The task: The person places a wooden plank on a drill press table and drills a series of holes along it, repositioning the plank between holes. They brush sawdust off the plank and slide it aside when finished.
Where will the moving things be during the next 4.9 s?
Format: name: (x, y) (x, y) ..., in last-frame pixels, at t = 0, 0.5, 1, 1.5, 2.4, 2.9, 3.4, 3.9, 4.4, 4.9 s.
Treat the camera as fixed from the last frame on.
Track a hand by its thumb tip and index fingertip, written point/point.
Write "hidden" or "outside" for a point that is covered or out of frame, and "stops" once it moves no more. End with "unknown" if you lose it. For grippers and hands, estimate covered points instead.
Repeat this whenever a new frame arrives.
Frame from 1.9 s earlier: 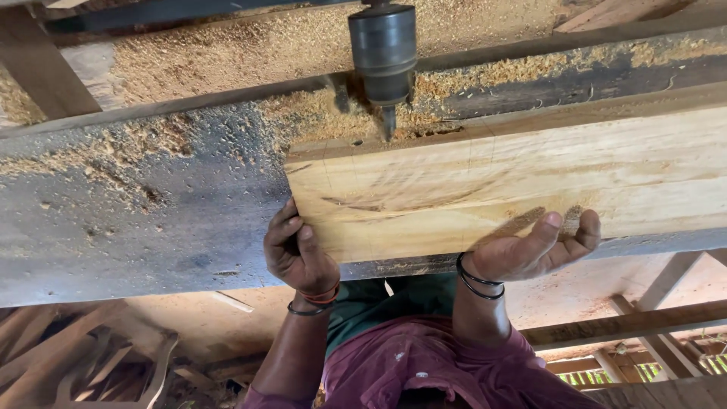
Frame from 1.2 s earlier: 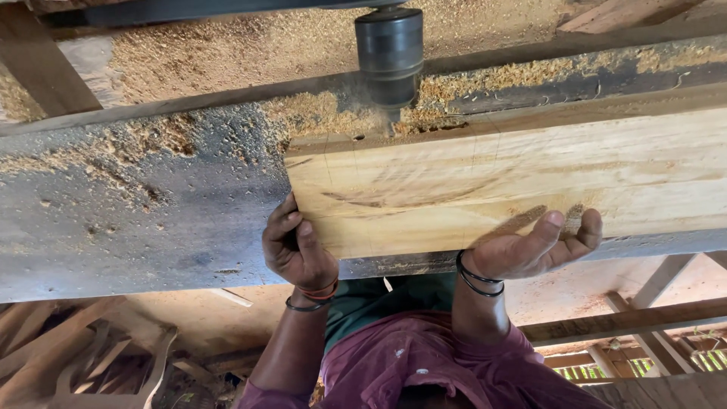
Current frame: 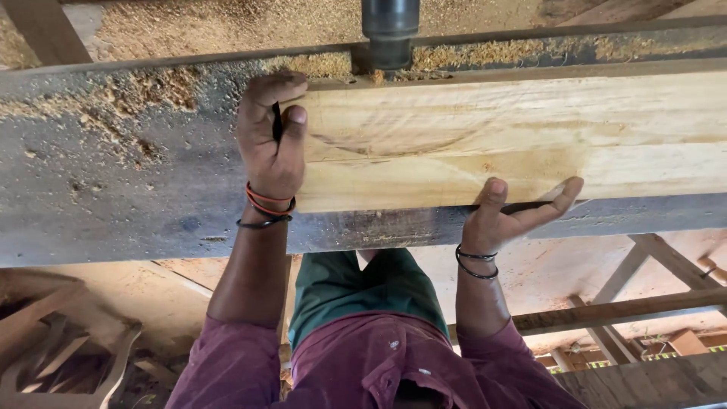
long pale wooden plank: (509, 139) (510, 141) (508, 141) (502, 144) (497, 181) (494, 196) (489, 196) (482, 184) (475, 181) (474, 180)
left hand: (301, 108)/(296, 90) (301, 112)/(299, 99) (303, 119)/(300, 109) (308, 138)/(306, 127) (321, 201)/(320, 194) (450, 246)/(426, 189) (410, 247)/(403, 205) (332, 253)/(308, 207) (329, 234)/(305, 199) (316, 226)/(304, 196)
right hand: (500, 186)/(573, 185) (497, 189)/(568, 184) (498, 190)/(563, 183) (494, 193)/(555, 184) (485, 225)/(540, 211) (479, 227)/(553, 228) (477, 226)/(549, 223) (491, 217)/(561, 218) (582, 192)/(562, 162) (584, 191)/(571, 168)

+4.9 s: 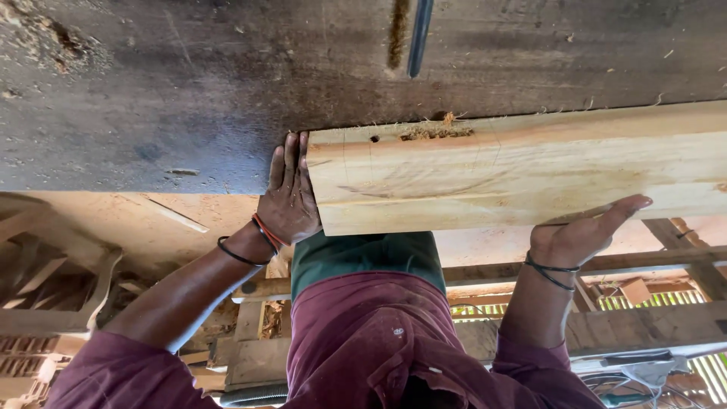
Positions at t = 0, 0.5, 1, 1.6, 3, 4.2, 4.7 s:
long pale wooden plank: (523, 169) (524, 164) (524, 156) (518, 148) (514, 138) (557, 69) (549, 73)
left hand: (313, 186)/(302, 152) (323, 187)/(303, 140) (319, 167)/(309, 130) (330, 171)/(306, 118) (323, 172)/(301, 107) (339, 7)/outside (342, 24)/outside
right hand: (649, 209)/(634, 168) (646, 209)/(633, 167) (650, 207)/(636, 169) (628, 188)/(632, 154) (601, 191)/(649, 178) (457, 162)/(518, 128) (427, 155)/(438, 127)

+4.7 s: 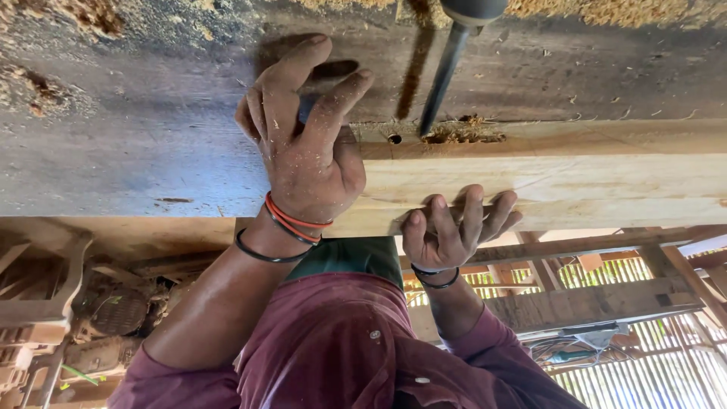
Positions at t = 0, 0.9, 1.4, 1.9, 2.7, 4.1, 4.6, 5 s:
long pale wooden plank: (529, 176) (533, 169) (533, 166) (534, 164) (532, 154) (536, 160) (541, 158) (544, 158)
left hand: (345, 126)/(367, 77) (323, 118)/(351, 66) (323, 116)/(353, 66) (323, 113)/(351, 60) (327, 105)/(349, 47) (326, 82)/(349, 38) (324, 71)/(348, 31) (325, 67)/(350, 33)

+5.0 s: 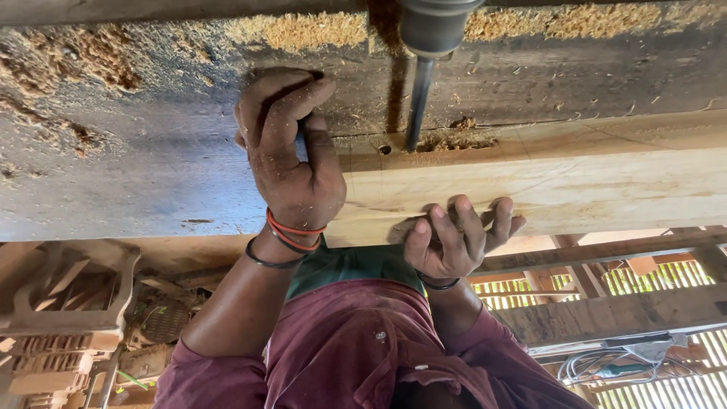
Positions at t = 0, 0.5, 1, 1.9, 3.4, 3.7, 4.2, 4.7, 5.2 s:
long pale wooden plank: (525, 178) (528, 180) (531, 180) (522, 181) (514, 188) stops
left hand: (314, 120)/(330, 95) (313, 122)/(329, 92) (317, 118)/(330, 93) (361, 279)/(290, 190) (334, 221)/(286, 189) (328, 216)/(287, 185) (343, 233)/(287, 187) (339, 230)/(284, 183) (342, 226)/(281, 181)
right hand: (425, 224)/(428, 210) (426, 223)/(430, 210) (430, 224)/(433, 211) (440, 245)/(448, 235) (438, 264)/(447, 254) (439, 263)/(449, 254) (439, 260)/(448, 253) stops

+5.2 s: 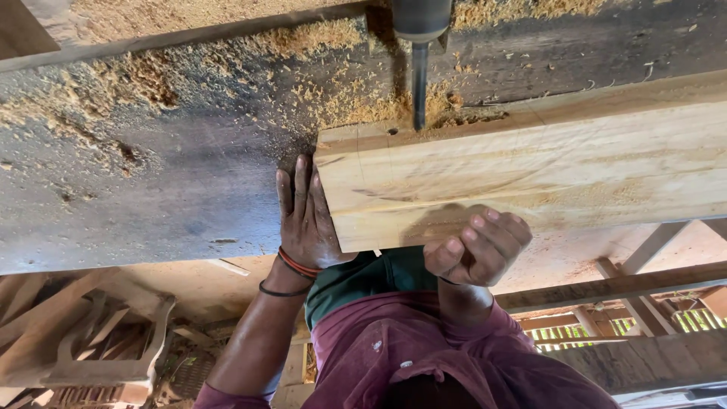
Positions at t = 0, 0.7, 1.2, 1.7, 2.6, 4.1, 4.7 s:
long pale wooden plank: (526, 165) (526, 161) (527, 160) (532, 161) (534, 160) (544, 153) (545, 147)
right hand: (457, 240)/(467, 232) (455, 238)/(468, 229) (456, 235)/(467, 229) (455, 231)/(465, 224) (455, 225)/(464, 220) (458, 229)/(470, 219) (457, 225)/(471, 218)

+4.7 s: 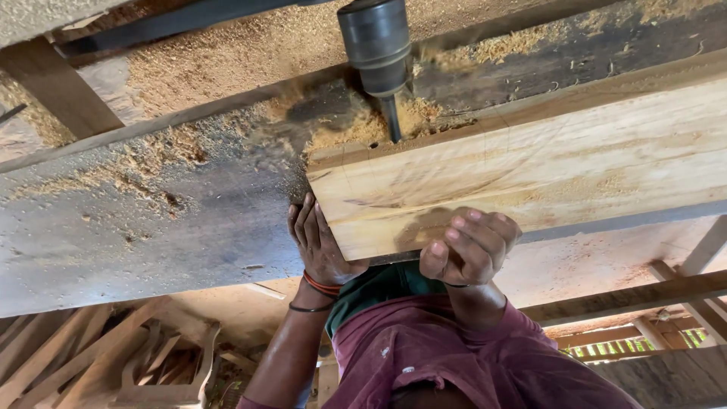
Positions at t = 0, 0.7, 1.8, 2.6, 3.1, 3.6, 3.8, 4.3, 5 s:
left hand: (369, 239)/(317, 202) (373, 242)/(320, 201) (373, 243)/(317, 200) (372, 248)/(317, 200) (368, 252)/(316, 199) (363, 245)/(313, 194) (360, 255)/(312, 192) stops
right hand: (439, 244)/(451, 236) (442, 242)/(450, 234) (441, 240)/(449, 235) (439, 242)/(447, 235) (439, 239)/(444, 234) (437, 235)/(442, 231) (435, 233)/(441, 229) stops

